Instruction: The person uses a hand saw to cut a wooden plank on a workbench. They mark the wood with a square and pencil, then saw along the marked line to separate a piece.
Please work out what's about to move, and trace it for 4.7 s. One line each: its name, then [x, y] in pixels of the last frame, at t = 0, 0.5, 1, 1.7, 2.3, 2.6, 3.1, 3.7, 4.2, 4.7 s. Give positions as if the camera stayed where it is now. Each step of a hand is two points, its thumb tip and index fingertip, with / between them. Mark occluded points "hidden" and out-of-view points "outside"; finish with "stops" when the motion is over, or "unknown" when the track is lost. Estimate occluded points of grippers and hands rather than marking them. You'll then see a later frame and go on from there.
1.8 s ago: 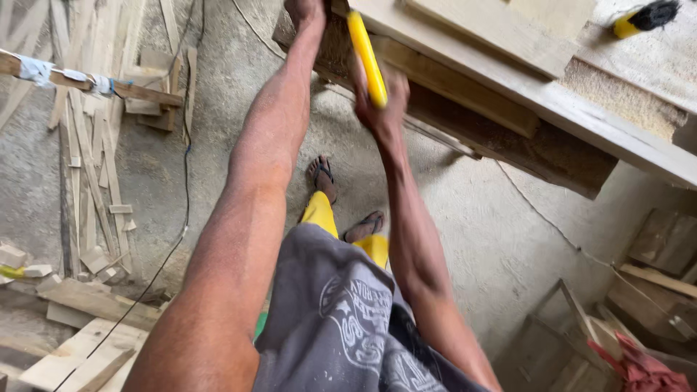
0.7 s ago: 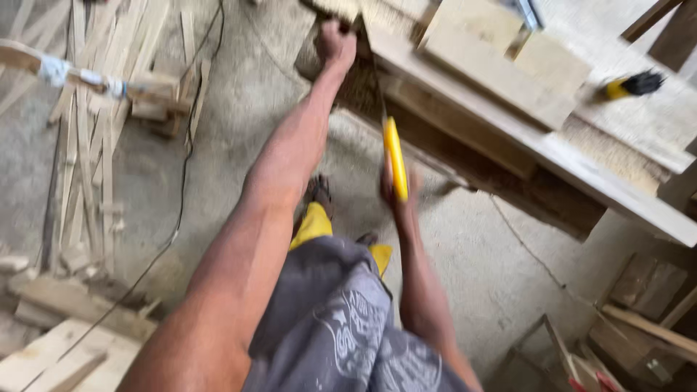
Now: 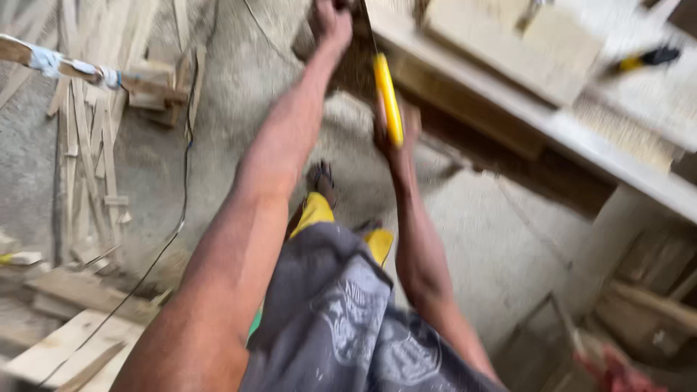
hand saw with yellow handle: [379, 57] [411, 202] [396, 196] [423, 149] [620, 114] [642, 193] [509, 272] [453, 254] [469, 249] [446, 270]
long narrow wooden plank: [536, 118] [536, 118] [536, 118] [536, 118] [536, 118] [536, 118] [539, 107] [484, 78] [473, 64] [479, 80]
small wooden offcut block: hidden hidden hidden [357, 10] outside outside outside stops
left hand: [341, 10]/[340, 11] [344, 2]/outside [349, 9]/[349, 4] outside outside outside [367, 39]/outside outside outside [444, 52]/[471, 31]
right hand: [380, 115]/[385, 118] [407, 226]/[407, 223] [397, 210]/[399, 215] [438, 212]/[427, 202] [605, 205]/[592, 165] [596, 262]/[587, 229] [455, 299]/[459, 274] [410, 278]/[412, 258] [419, 274]/[424, 253] [408, 293]/[414, 273]

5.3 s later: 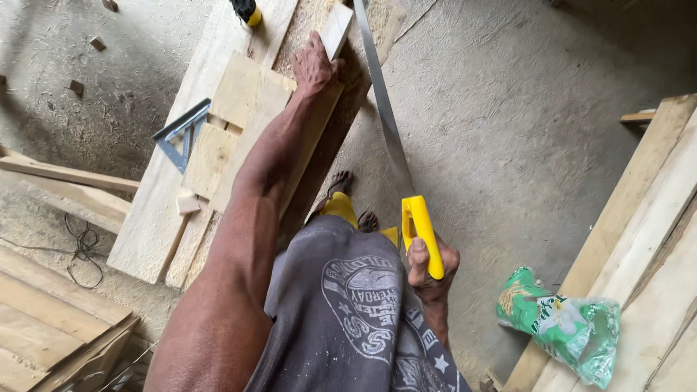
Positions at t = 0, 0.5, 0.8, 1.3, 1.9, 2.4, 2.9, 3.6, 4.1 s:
hand saw with yellow handle: [409, 196] [394, 166] [394, 169] [404, 204] [402, 179] [394, 146] [383, 122] [391, 165] [376, 135]
long narrow wooden plank: [333, 35] [328, 51] [335, 42] [331, 70] [334, 46] [337, 43] [336, 41] [335, 53] [324, 48]
left hand: [336, 58]/[315, 36] [327, 74]/[314, 57] [318, 21]/[323, 36] [319, 34]/[315, 42] [320, 27]/[313, 36] [322, 21]/[324, 32] [322, 20]/[325, 38] [322, 19]/[324, 37] [332, 67]/[311, 38]
right hand: [420, 233]/[416, 244] [402, 203]/[403, 214] [402, 203]/[401, 218] [418, 239]/[415, 252] [423, 220]/[423, 240] [413, 178]/[416, 202] [402, 160]/[404, 179] [395, 194]/[397, 207] [384, 168]/[386, 181]

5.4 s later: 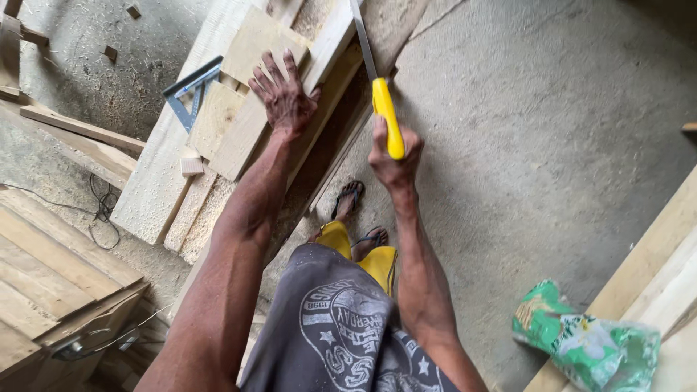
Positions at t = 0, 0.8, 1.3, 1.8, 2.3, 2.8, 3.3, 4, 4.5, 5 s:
hand saw with yellow handle: [378, 81] [389, 134] [372, 58] [367, 56] [398, 203] [402, 217] [382, 81] [385, 119] [369, 36] [378, 89]
right hand: [384, 134]/[382, 133] [394, 186]/[395, 196] [377, 116]/[377, 125] [378, 136]/[380, 142] [393, 233]/[394, 226] [402, 246]/[402, 254] [382, 136]/[385, 151] [386, 170]/[383, 175] [376, 107]/[375, 112] [378, 167]/[383, 167]

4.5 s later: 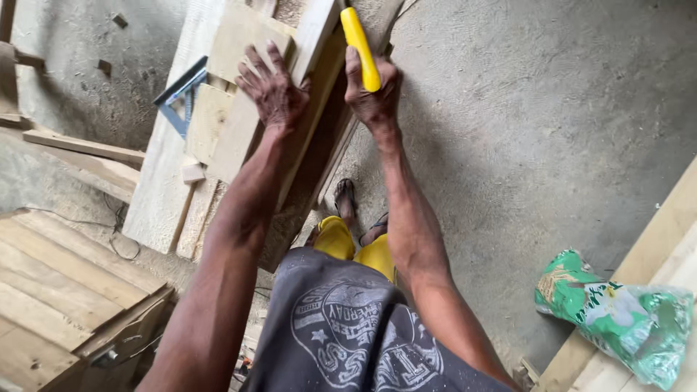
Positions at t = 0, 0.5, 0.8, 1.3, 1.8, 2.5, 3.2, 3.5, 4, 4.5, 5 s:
hand saw with yellow handle: [347, 12] [363, 69] [376, 113] [341, 4] [361, 42] [352, 20] outside [405, 209] [374, 87] outside [380, 117]
right hand: [363, 89]/[364, 94] [372, 152]/[377, 151] [378, 164]/[380, 173] [364, 77]/[366, 92] [364, 98]/[367, 108] [363, 99]/[366, 117] [362, 71]/[361, 81] [406, 235]/[407, 240] [382, 153]/[385, 167] [352, 51]/[354, 64] [383, 153]/[390, 160]

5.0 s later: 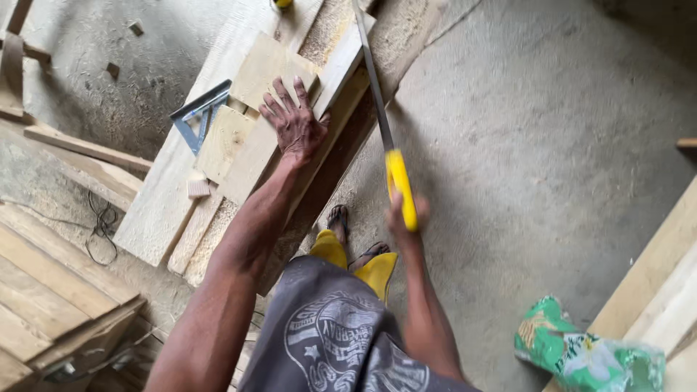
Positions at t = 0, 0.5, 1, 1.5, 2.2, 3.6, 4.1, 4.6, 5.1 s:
hand saw with yellow handle: [392, 151] [416, 246] [395, 161] [375, 64] [382, 66] [400, 160] [373, 32] [388, 102] [420, 242]
right hand: [393, 186]/[398, 192] [414, 270]/[412, 273] [397, 198]/[393, 202] [385, 125]/[382, 130] [388, 135]/[386, 141] [399, 201]/[395, 195] [380, 95]/[375, 116] [400, 175]/[397, 174] [416, 267]/[414, 267]

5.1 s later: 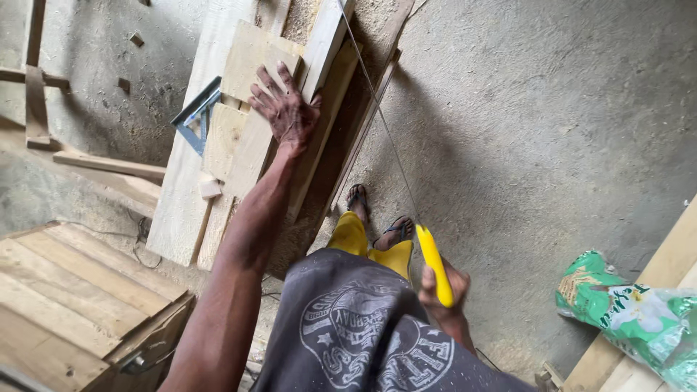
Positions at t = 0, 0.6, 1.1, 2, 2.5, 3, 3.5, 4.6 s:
hand saw with yellow handle: [420, 226] [419, 239] [382, 120] [421, 217] [402, 200] [348, 31] [354, 14] [418, 207]
right hand: [418, 252]/[417, 253] [413, 259]/[413, 258] [387, 166]/[385, 174] [416, 247]/[418, 249] [408, 224]/[409, 227] [363, 103]/[363, 119] [364, 94]/[368, 92] [413, 230]/[415, 227]

